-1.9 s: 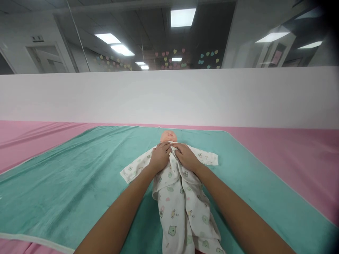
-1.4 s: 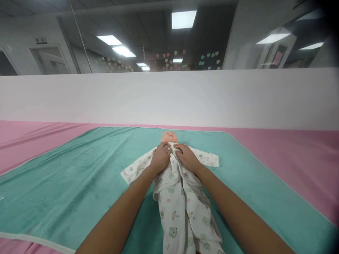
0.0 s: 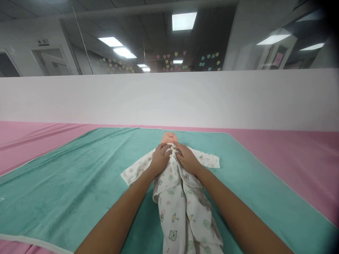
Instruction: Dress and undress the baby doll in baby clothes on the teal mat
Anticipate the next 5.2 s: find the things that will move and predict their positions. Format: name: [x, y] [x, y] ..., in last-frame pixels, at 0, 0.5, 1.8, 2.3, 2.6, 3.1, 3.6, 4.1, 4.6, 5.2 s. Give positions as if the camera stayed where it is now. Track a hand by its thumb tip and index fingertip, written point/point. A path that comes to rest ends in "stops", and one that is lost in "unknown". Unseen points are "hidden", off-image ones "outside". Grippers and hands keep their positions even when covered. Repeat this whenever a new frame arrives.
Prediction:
white printed baby shirt: [173, 164] [174, 164] [175, 162] [177, 162] [177, 163] [176, 162] [177, 164] [177, 163] [183, 164] [188, 164]
left hand: [170, 150]/[173, 146] [171, 155]/[174, 154] [180, 162]/[180, 162] [179, 162]/[180, 163] [180, 162]/[178, 165] [180, 164]/[179, 167] [177, 164]/[177, 161] [175, 170]/[179, 170] [177, 188]/[179, 187] [180, 182]/[182, 181]
right hand: [178, 153]/[172, 148] [180, 164]/[179, 158] [185, 161]/[183, 162] [184, 163]/[183, 163] [182, 168]/[182, 163] [183, 171]/[178, 169] [183, 163]/[180, 162] [182, 176]/[183, 179] [196, 185]/[195, 187] [201, 184]/[193, 182]

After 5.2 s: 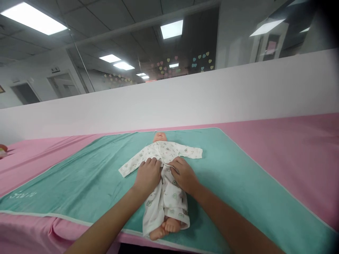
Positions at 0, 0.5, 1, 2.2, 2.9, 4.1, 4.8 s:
white printed baby shirt: [164, 154] [160, 157] [160, 159] stops
left hand: [157, 168]/[160, 168] [159, 179]/[160, 183] [123, 167]/[120, 167] [114, 160]/[109, 156] [122, 166]/[123, 162] [146, 210]/[151, 201] [147, 223]/[151, 219]
right hand: [173, 168]/[167, 167] [170, 171]/[163, 167] [190, 155]/[187, 155] [207, 144]/[208, 147] [194, 151]/[193, 150] [164, 186]/[170, 183] [175, 225]/[173, 223]

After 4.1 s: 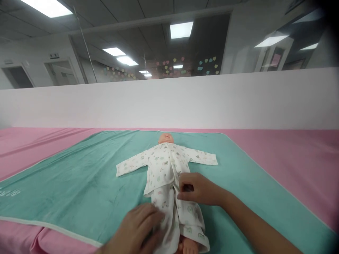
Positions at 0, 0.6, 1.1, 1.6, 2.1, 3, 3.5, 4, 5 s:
white printed baby shirt: [167, 164] [167, 164] [167, 164] [167, 164] [167, 164] [167, 164] [167, 164] [168, 161] [173, 156]
white printed baby pants: [176, 214] [172, 205] [172, 216] [173, 213] [170, 206] stops
baby doll: [166, 139] [166, 140] [164, 140] [164, 140] [164, 140] [164, 140] [164, 140] [167, 138] [173, 135]
left hand: [160, 228]/[165, 216] [164, 247]/[169, 242] outside outside/[147, 250] [129, 253]/outside unknown
right hand: [181, 198]/[186, 194] [195, 250]/[193, 247] outside outside outside/[161, 253] unknown

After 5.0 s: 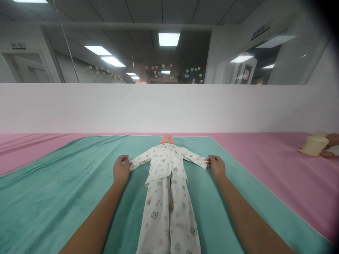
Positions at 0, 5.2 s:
left hand: [129, 161]/[129, 158] [166, 186]/[171, 191]
right hand: [209, 157]/[208, 157] [261, 171]/[265, 163]

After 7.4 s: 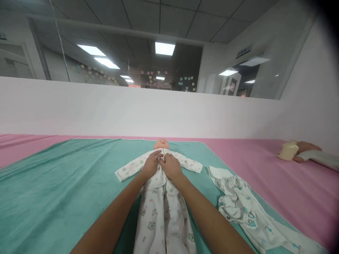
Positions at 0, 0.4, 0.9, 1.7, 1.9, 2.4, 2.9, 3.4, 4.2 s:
right hand: [162, 159]/[165, 160] [165, 159]/[167, 164] [169, 158]/[169, 160] [168, 157]/[169, 160] [169, 156]/[171, 161] [170, 156]/[170, 161] [171, 156]/[172, 161] [168, 157]/[169, 159] [167, 156]/[168, 158]

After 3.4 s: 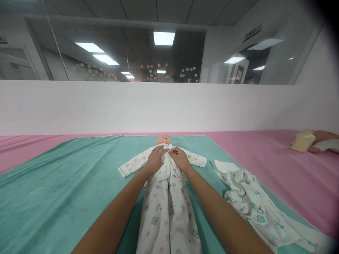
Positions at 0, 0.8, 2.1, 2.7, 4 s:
left hand: [158, 158]/[168, 150] [158, 158]/[165, 154] [163, 165]/[168, 161] [161, 165]/[169, 161] [144, 160]/[149, 155]
right hand: [170, 152]/[171, 154] [169, 150]/[170, 153] [171, 170]/[174, 172] [172, 168]/[173, 169] [201, 157]/[203, 163]

